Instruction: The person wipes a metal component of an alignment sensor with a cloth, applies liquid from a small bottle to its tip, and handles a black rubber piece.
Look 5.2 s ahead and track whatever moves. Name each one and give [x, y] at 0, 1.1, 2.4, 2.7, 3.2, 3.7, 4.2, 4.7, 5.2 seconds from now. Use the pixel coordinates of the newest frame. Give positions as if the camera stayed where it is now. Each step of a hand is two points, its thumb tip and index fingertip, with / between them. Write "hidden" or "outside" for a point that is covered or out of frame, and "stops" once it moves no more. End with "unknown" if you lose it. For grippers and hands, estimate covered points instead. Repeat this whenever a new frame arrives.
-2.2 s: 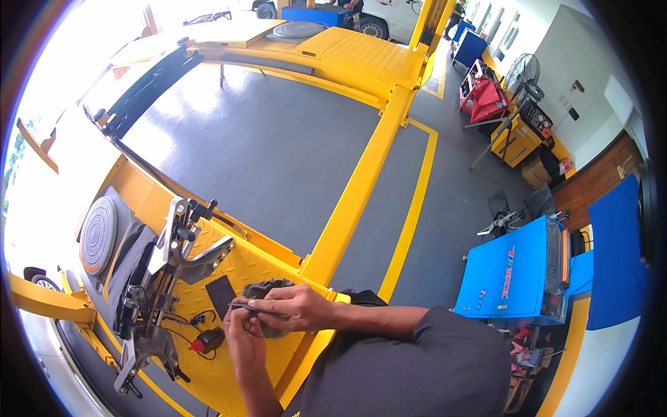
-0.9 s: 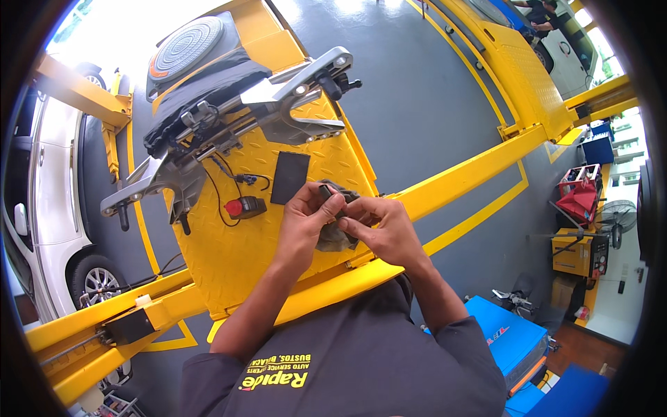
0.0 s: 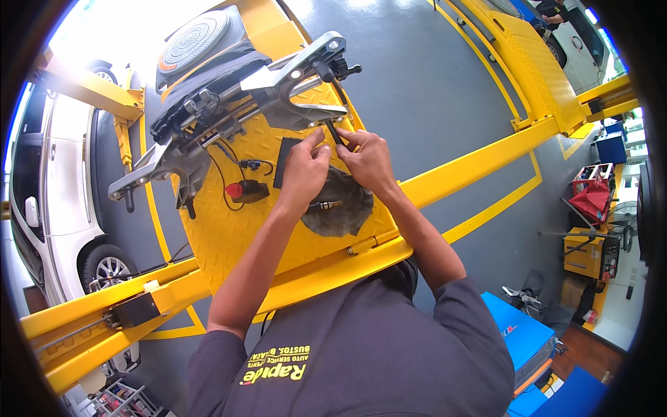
thin black rolled tube: [336, 136] [334, 133] [331, 129] [336, 137] [326, 130] [323, 130] [326, 142] [325, 132] [325, 138]
left hand: [326, 146]/[320, 130] [325, 140]/[326, 124] [339, 35]/[325, 41] [342, 47]/[335, 47] [330, 41]/[320, 57] [324, 37]/[315, 55] [325, 37]/[317, 56] stops
right hand: [340, 148]/[339, 131] [336, 138]/[336, 126] [334, 131]/[340, 145] [333, 144]/[337, 153] [324, 137]/[333, 141] [323, 139]/[332, 141] [326, 133]/[325, 154] [323, 141]/[334, 144] [326, 134]/[326, 147]

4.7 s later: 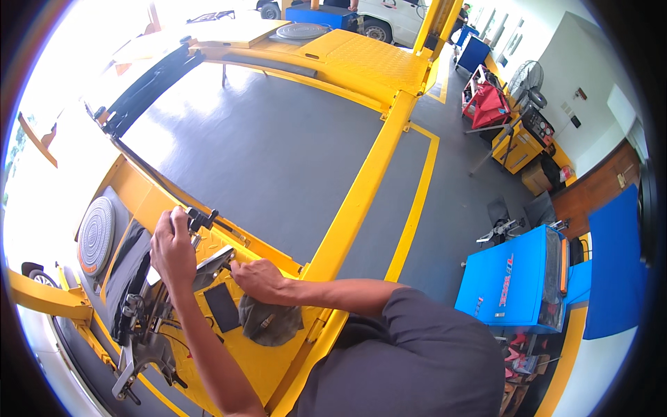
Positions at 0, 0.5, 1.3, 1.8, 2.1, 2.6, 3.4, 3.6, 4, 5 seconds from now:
thin black rolled tube: [230, 267] [233, 272] [226, 266] [228, 266] [226, 267] [227, 266] [227, 268] hidden hidden [250, 264]
right hand: [234, 275]/[243, 271] [232, 268]/[239, 277] [228, 268]/[237, 267] [227, 267]/[235, 276] [237, 274]/[235, 262] [230, 268]/[234, 275] [236, 269]/[239, 265] [236, 264]/[240, 264] [237, 258]/[240, 254] [243, 256]/[245, 257]

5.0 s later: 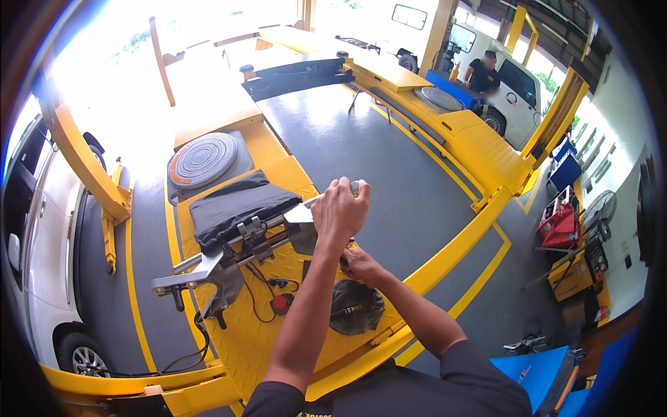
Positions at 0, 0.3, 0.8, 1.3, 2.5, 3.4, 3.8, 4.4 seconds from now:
thin black rolled tube: [344, 262] [340, 245] [342, 246] hidden [338, 245] [330, 248] hidden hidden
left hand: [360, 182]/[348, 192] [357, 180]/[345, 189] [358, 181]/[345, 191] [324, 215]/[316, 198] [330, 210]/[322, 196] [319, 213]/[312, 196] stops

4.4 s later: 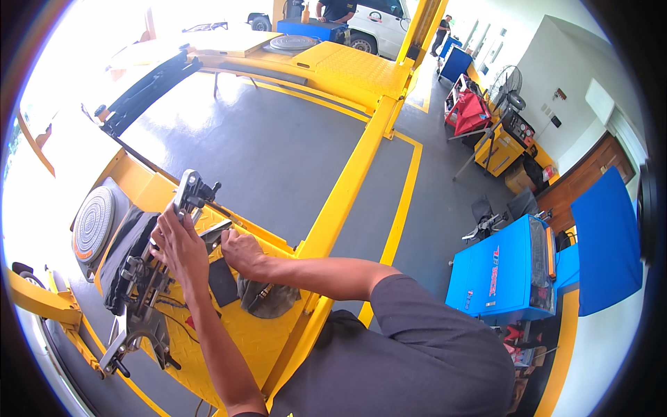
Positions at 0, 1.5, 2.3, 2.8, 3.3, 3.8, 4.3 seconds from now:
right hand: [230, 244]/[233, 237] [228, 244]/[234, 242] [226, 240]/[230, 247] [222, 236]/[229, 246] [235, 237]/[239, 238] [234, 242]/[238, 241] [238, 248]/[247, 248]

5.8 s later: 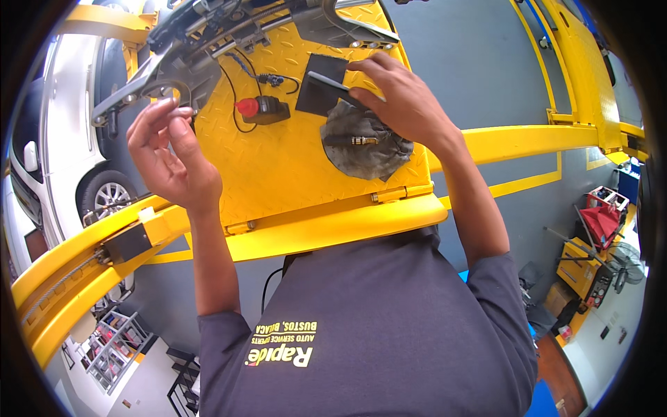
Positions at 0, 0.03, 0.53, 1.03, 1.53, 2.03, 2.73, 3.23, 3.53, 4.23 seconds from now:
silver wheel alignment sensor clamp: [235, 29] [235, 29] [235, 29] [235, 29] [235, 29] [235, 29] [257, 18] stops
black clamp pin with metal tip: [352, 141] [352, 141] [355, 141] [359, 120] [370, 96] [394, 78] [379, 63] [379, 61] [377, 57] [384, 66]
left hand: [173, 120]/[163, 106] [174, 127]/[165, 114] [348, 152]/[344, 132] [356, 129]/[351, 125] [372, 108]/[372, 109] [399, 34]/[382, 15] [381, 1]/outside outside outside outside
right hand: [357, 89]/[357, 68] [365, 90]/[364, 70] [404, 105]/[400, 94] [400, 127]/[397, 117] [378, 124]/[376, 117] [393, 91]/[397, 92] [380, 69]/[382, 75] [376, 64]/[375, 70] [375, 58]/[383, 65] [376, 67]/[384, 77]

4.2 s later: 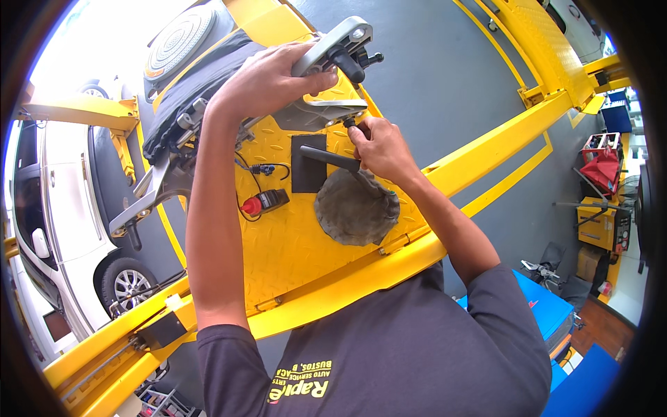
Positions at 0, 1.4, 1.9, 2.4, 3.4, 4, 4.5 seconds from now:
silver wheel alignment sensor clamp: [238, 125] [233, 114] [239, 114] [233, 120] [222, 128] stops
black clamp pin with metal tip: [357, 127] [345, 120] [352, 118] [348, 122] hidden [354, 123] [360, 133]
left hand: [336, 76]/[317, 66] [320, 83]/[310, 70] [321, 83]/[312, 72] [326, 80]/[316, 71] [335, 78]/[325, 58] [340, 71]/[323, 59] [342, 74]/[323, 63]
right hand: [351, 131]/[360, 138] [340, 122]/[343, 134] [340, 121]/[343, 137] [341, 120]/[341, 132] [351, 129]/[351, 130] [351, 126]/[364, 127] [363, 142]/[376, 148]

